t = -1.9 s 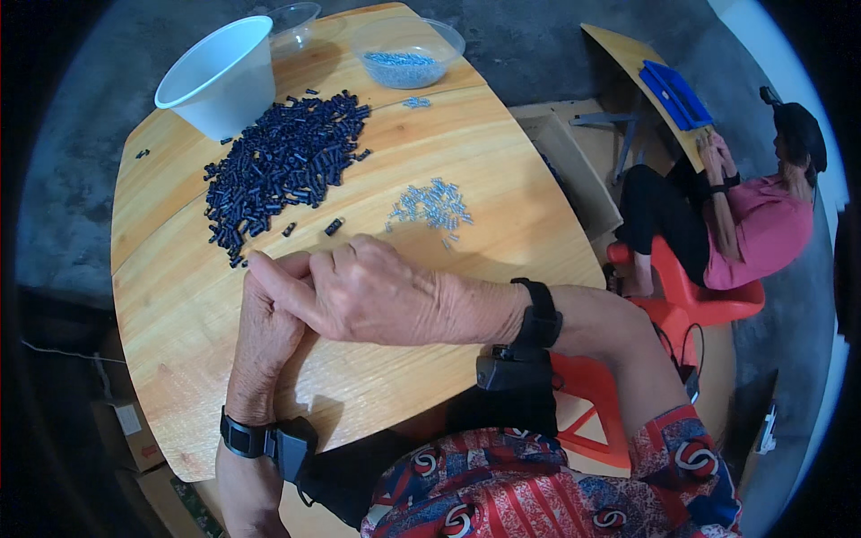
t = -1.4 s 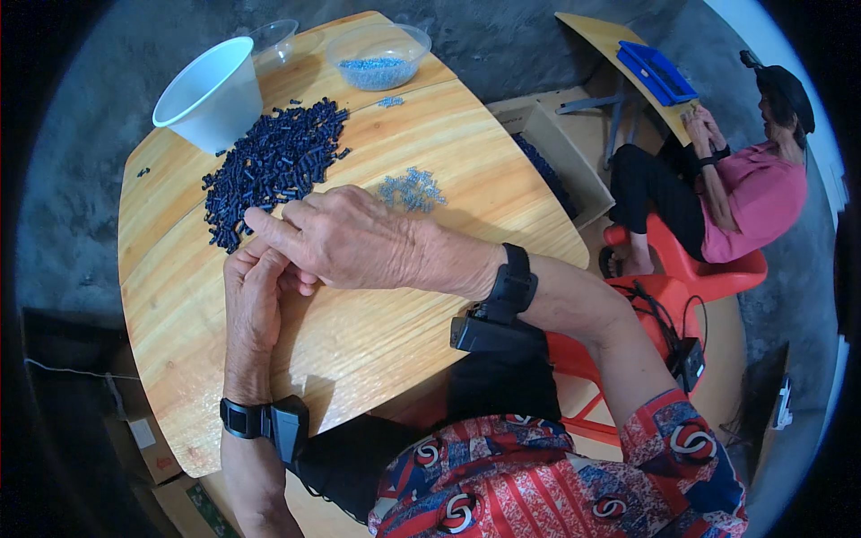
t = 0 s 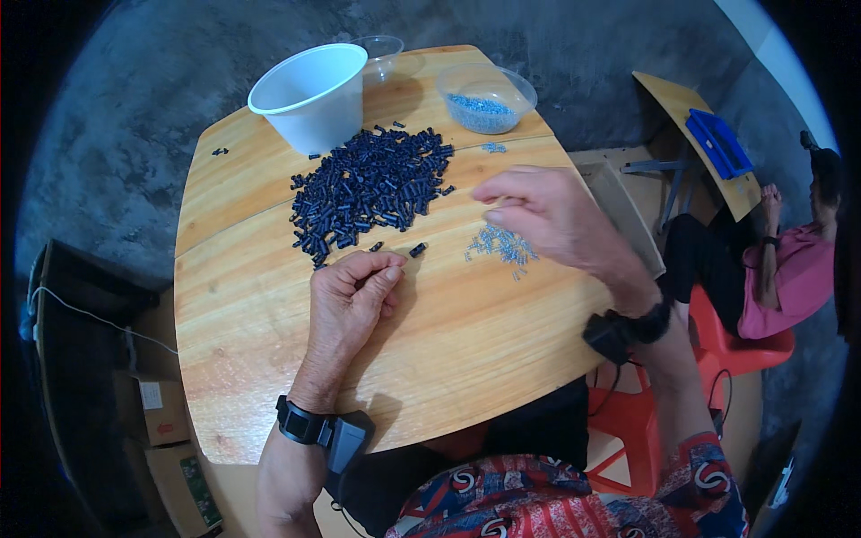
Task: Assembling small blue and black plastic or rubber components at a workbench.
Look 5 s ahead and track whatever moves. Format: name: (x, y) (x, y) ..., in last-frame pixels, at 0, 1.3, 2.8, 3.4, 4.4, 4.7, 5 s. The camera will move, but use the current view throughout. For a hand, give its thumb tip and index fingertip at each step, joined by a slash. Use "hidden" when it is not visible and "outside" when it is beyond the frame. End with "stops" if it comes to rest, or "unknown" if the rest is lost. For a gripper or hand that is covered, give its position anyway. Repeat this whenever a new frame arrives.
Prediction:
black plastic sleeve: (417, 250) (405, 261) (395, 256) (404, 258) (418, 265) stops
small silver-blue spring: hidden hidden hidden (432, 243) (419, 258) (420, 260) (418, 253)
left hand: (397, 268)/(403, 263) (399, 269)/(409, 254) (389, 258)/(403, 248) (400, 264)/(408, 252) (408, 270)/(418, 262) stops
right hand: (502, 208)/(493, 194) (475, 184)/(468, 176) (453, 261)/(454, 253) (444, 245)/(441, 236) (433, 248)/(423, 238) (431, 254)/(417, 240) (423, 262)/(414, 243)

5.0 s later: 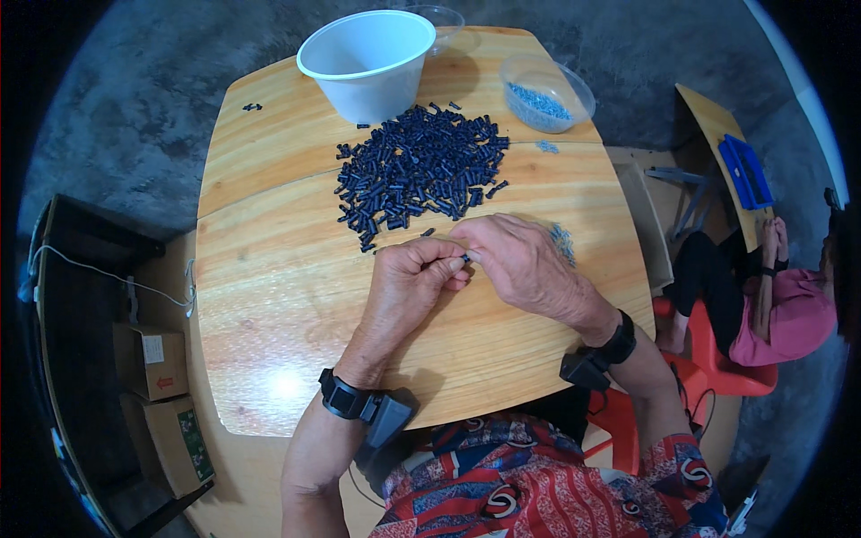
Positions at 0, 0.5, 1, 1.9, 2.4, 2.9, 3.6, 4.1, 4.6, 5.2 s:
black plastic sleeve: (465, 258) (454, 241) (454, 238) (457, 246) (458, 258) (456, 268) (469, 263) stops
black plastic plunger pin: (502, 186) (502, 186) (502, 186) (502, 186) (502, 186) (502, 186) (502, 186) (502, 186) (503, 186) (519, 191)
left hand: (457, 259)/(464, 253) (446, 245)/(454, 239) (447, 238)/(456, 236) (452, 252)/(459, 242) (456, 262)/(464, 254) (454, 268)/(461, 269) (464, 267)/(469, 264) stops
right hand: (473, 256)/(467, 237) (476, 230)/(473, 224) (477, 243)/(476, 233) (474, 241)/(469, 237) (471, 251)/(469, 248) (470, 263)/(474, 261) (500, 204)/(494, 198) (533, 194)/(531, 190) (513, 188)/(507, 179) (527, 199)/(529, 192)

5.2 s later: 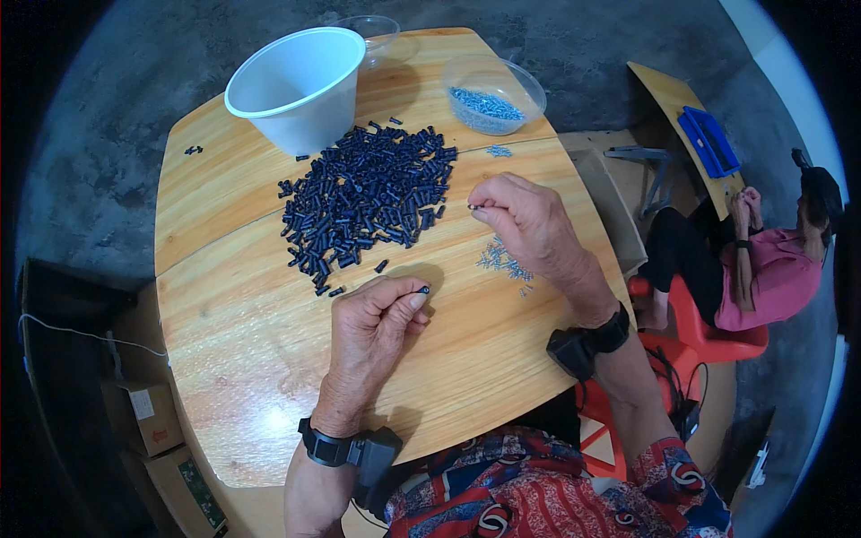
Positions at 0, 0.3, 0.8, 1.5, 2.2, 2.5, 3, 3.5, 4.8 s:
black plastic sleeve: (424, 291) (422, 288) (427, 297) (407, 278) (422, 284) (423, 284) (427, 285) (431, 293) (421, 282)
black plastic plunger pin: (474, 207) (457, 239) (444, 239) (445, 242) (428, 273) (426, 277) (422, 285) hidden (420, 283)
left hand: (422, 296)/(428, 290) (420, 294)/(426, 289) (424, 302)/(427, 296) (408, 287)/(408, 275) (417, 292)/(424, 281) (419, 290)/(426, 280) (423, 289)/(431, 280) (424, 295)/(434, 293) (415, 287)/(425, 282)
right hand: (484, 213)/(485, 205) (471, 240)/(470, 233) (466, 242)/(462, 239) (460, 244)/(457, 234) (439, 272)/(436, 262) (440, 271)/(434, 261) (439, 279)/(435, 271) (446, 288)/(440, 284) (434, 270)/(426, 262)

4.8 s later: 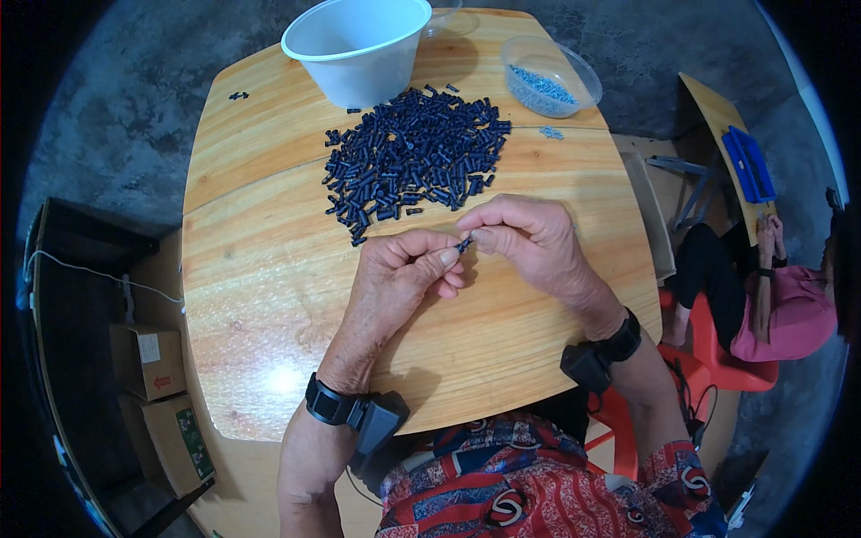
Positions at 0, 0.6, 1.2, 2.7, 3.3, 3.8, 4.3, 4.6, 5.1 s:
left hand: (454, 251)/(464, 249) (454, 254)/(464, 252) (450, 251)/(461, 245) (452, 251)/(458, 243) (444, 239)/(454, 234) (449, 243)/(460, 235) (454, 246)/(466, 243) (460, 248)/(468, 244) (468, 247)/(474, 241)

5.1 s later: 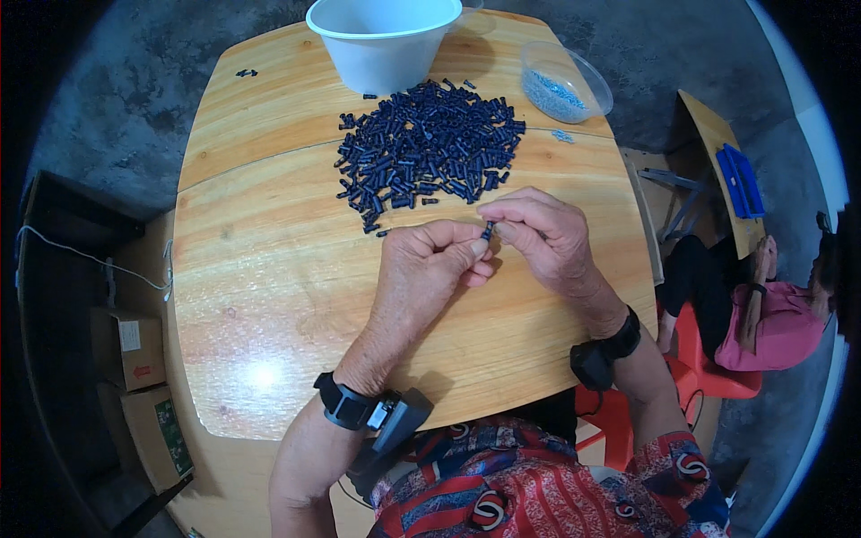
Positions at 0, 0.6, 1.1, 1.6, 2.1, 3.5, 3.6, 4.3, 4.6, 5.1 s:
black plastic sleeve: (486, 235) (485, 241) (474, 239) (474, 241) (473, 235) hidden hidden (475, 241) (473, 251) (473, 242)
left hand: (482, 241)/(487, 235) (479, 246)/(487, 238) (467, 242)/(472, 236) (472, 246)/(483, 248) (473, 244)/(483, 258) (467, 258)/(480, 273) (467, 258)/(480, 272) (470, 245)/(475, 268) (468, 251)/(473, 275) (469, 249)/(478, 269)
right hand: (500, 225)/(493, 215) (502, 239)/(498, 223) (477, 261)/(495, 231) (479, 258)/(487, 220) (478, 256)/(489, 211) (471, 270)/(490, 259) (469, 271)/(489, 260) (475, 256)/(496, 243) (474, 267)/(494, 258) (472, 262)/(492, 251)

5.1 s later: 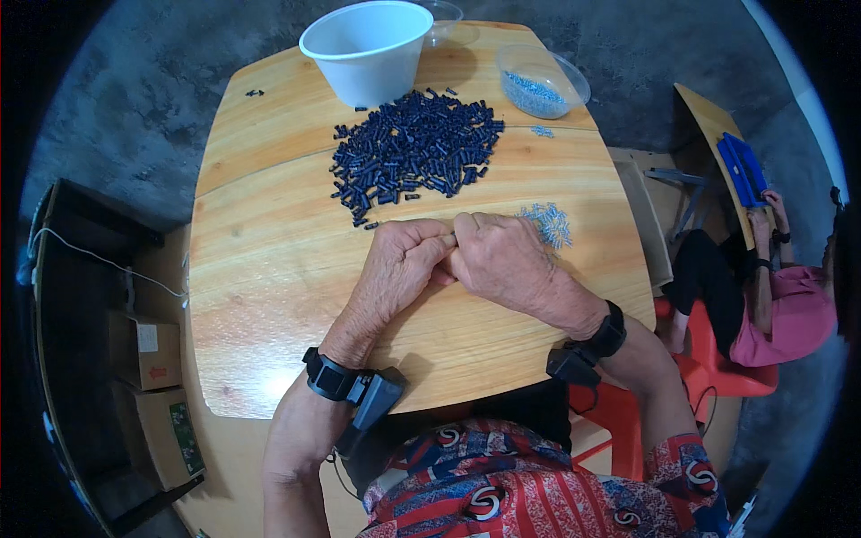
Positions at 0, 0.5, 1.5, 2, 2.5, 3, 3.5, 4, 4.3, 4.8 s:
black plastic sleeve: hidden hidden hidden hidden hidden (493, 159) (480, 179) (448, 222) stops
left hand: (448, 239)/(460, 258) (443, 227)/(460, 238) (448, 239)/(450, 233) (442, 232)/(441, 224) (437, 224)/(436, 215) (464, 257)/(466, 243) (431, 220)/(432, 208) (437, 223)/(442, 219) (437, 227)/(445, 219) (434, 229)/(445, 215)
right hand: (455, 254)/(473, 242) (450, 246)/(469, 226) (668, 206)/(670, 193) (487, 171)/(484, 157) (447, 157)/(446, 146) (495, 168)/(504, 166) (488, 187)/(495, 182) (460, 226)/(461, 212) stops

